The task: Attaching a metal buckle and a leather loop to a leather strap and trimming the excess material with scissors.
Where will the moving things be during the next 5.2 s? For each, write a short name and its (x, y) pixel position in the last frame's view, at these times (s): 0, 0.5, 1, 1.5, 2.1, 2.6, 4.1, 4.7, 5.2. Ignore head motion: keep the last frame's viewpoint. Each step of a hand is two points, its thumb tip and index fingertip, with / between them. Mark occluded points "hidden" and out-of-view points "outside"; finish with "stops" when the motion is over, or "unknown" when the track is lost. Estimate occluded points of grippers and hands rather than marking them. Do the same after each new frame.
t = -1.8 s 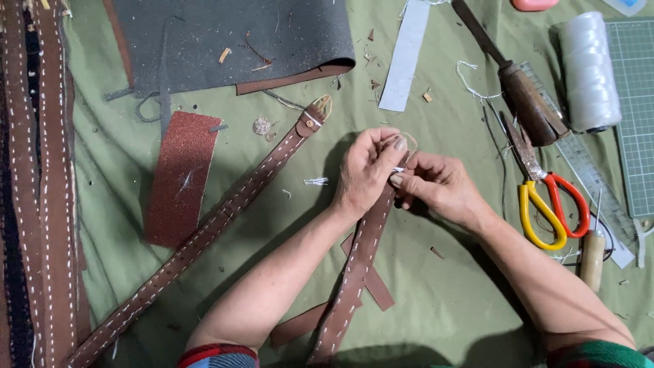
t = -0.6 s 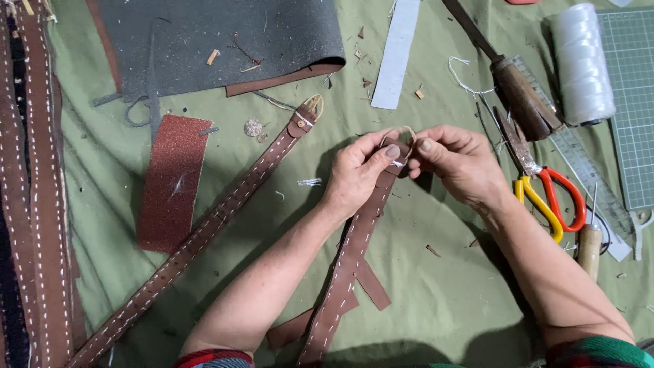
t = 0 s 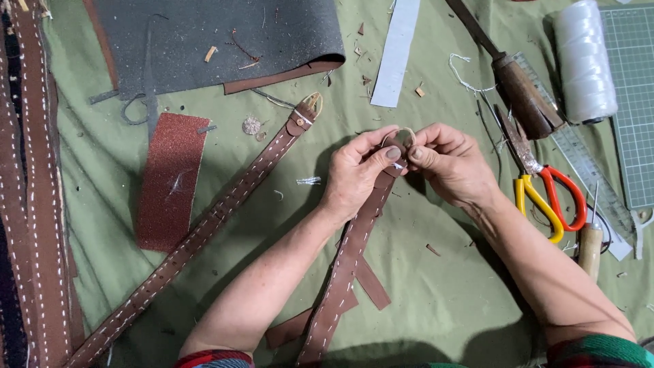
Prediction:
brass metal buckle: (401, 136) (400, 130) (416, 136) (425, 146) (426, 153) (419, 157) (424, 148) (428, 157) (426, 160)
left hand: (400, 147)/(396, 125) (397, 142)/(384, 124) (397, 141)/(406, 146) (416, 174)/(409, 150) (416, 173)/(410, 156) stops
right hand: (404, 150)/(407, 144) (414, 139)/(413, 138) (399, 161)/(405, 129) (425, 150)/(423, 132) (424, 157)/(423, 149) (417, 161)/(418, 153) (424, 150)/(419, 142) (433, 158)/(433, 152) (424, 163)/(426, 155)

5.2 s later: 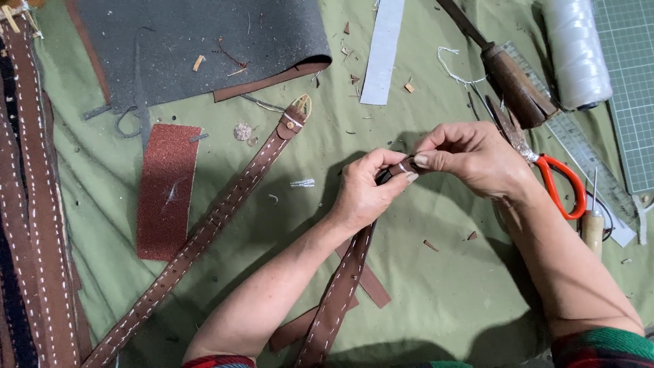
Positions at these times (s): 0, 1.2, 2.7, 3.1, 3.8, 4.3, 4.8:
brown stitched leather strap: (350, 264) (351, 265) (345, 277) (347, 271) (368, 292) stops
brass metal buckle: (418, 157) (414, 156) (383, 130) (380, 125) (365, 159) (363, 155) (354, 155)
left hand: (408, 176)/(404, 158) (406, 173)/(402, 158) (371, 157)/(362, 138) (361, 143)/(356, 134) (349, 145)/(361, 134) (351, 146)/(367, 149) (343, 151)/(361, 147)
right hand: (416, 160)/(418, 152) (414, 160)/(412, 149) (387, 153)/(380, 148) (388, 156)/(376, 157) (354, 202)/(355, 196) (357, 196)/(361, 193) (363, 191)/(369, 156)

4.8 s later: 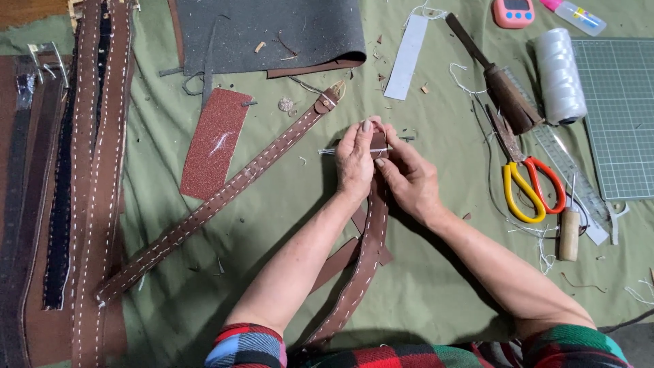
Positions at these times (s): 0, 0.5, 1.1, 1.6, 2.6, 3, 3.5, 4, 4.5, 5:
brown stitched leather strap: (373, 243) (372, 244) (368, 244) (366, 243) (363, 244) (363, 248) (360, 252) (359, 248) stops
brass metal buckle: (377, 127) (392, 134) (397, 131) (402, 133) (404, 140) (403, 148) (402, 153) (406, 146) (404, 140) (397, 135)
left hand: (369, 121)/(383, 123) (381, 124)/(394, 119) (386, 128)/(387, 131) (411, 146)/(402, 137) (409, 154)/(390, 128) (411, 161)/(392, 127) (409, 166)/(397, 127) (414, 161)/(400, 132) (405, 153)/(394, 134) (400, 146)/(387, 131)
right hand: (380, 159)/(389, 127) (397, 141)/(397, 137) (403, 142)/(404, 141) (411, 133)/(407, 138) (413, 131)/(408, 133) (405, 137)/(407, 139) (400, 146)/(403, 149) (418, 141)/(414, 136) (423, 131)/(409, 131) (408, 147)/(403, 147)

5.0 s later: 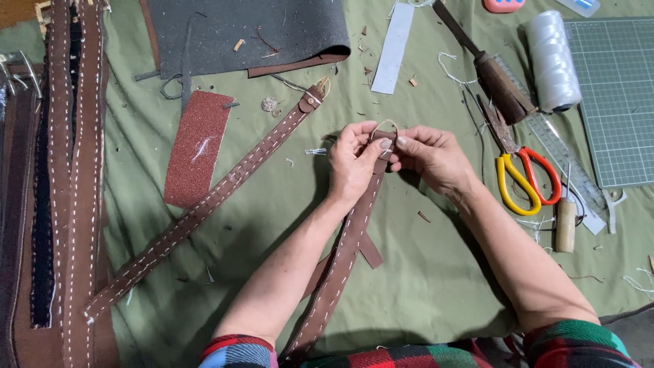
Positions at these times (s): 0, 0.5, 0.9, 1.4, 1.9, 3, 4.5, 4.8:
brown stitched leather strap: (347, 243) (346, 244) (342, 246) (342, 247) (344, 246) (345, 243) (338, 246) (332, 248)
brass metal buckle: (385, 128) (392, 128) (390, 127) (392, 125) (395, 125) (403, 124) (400, 145) (397, 147)
left hand: (388, 140)/(375, 125) (383, 132)/(375, 119) (376, 150)/(371, 143) (368, 152)/(373, 143) (368, 153)/(371, 142) (377, 146)/(381, 141) (390, 163)/(382, 148) (380, 162)/(381, 148)
right hand: (396, 140)/(392, 140) (383, 157)/(390, 156) (383, 156)/(393, 157) (382, 161)/(388, 163) (382, 161)/(389, 162) (386, 138)/(391, 152) (402, 150)/(397, 142) (396, 152)/(393, 145)

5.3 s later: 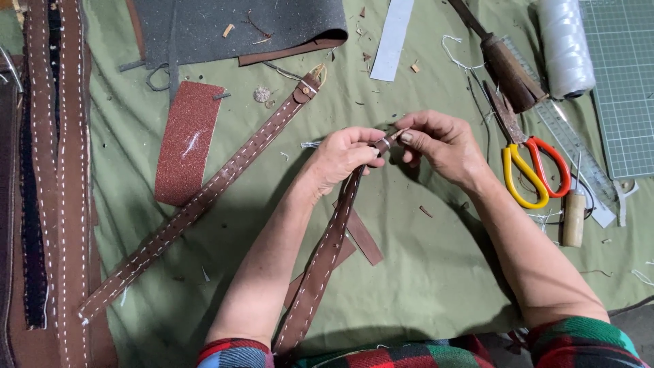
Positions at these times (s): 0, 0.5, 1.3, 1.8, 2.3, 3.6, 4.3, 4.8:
brass metal buckle: (398, 134) (397, 137) (397, 138) (398, 144) (396, 140) (400, 136) (400, 127) (393, 115)
left hand: (377, 153)/(382, 136) (378, 155)/(384, 137) (379, 157)/(385, 138) (377, 158)/(384, 142) (383, 155)/(387, 135) (382, 156)/(387, 138) (388, 150)/(387, 128) (396, 151)/(371, 102)
right hand: (400, 136)/(398, 126) (400, 138)/(398, 132) (399, 140)/(397, 131) (401, 146)/(397, 140) (400, 141)/(396, 136) (397, 141)/(396, 131) (401, 132)/(401, 112) (392, 140)/(396, 138)

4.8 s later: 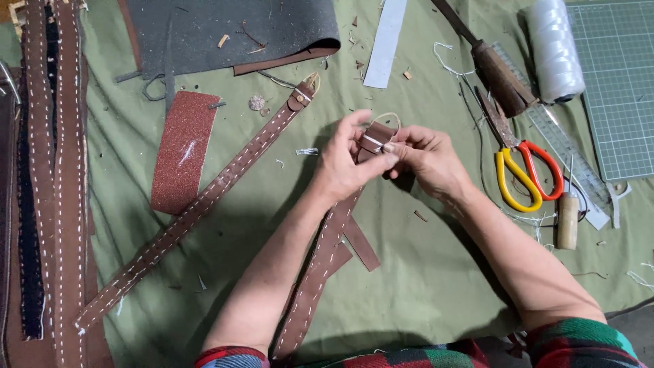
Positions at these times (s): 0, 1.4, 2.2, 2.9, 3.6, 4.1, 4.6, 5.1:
left hand: (390, 157)/(365, 109) (382, 153)/(380, 144) (386, 154)/(384, 123) (383, 147)/(381, 122) (390, 147)/(387, 127) (388, 147)/(385, 128) (382, 141)/(383, 127) (381, 146)/(385, 134)
right hand: (387, 146)/(390, 144) (401, 130)/(399, 121) (407, 117)/(402, 112) (399, 133)/(401, 135) (397, 128)/(400, 136) (403, 122)/(403, 132) (396, 129)/(397, 136) (402, 144)/(401, 148)

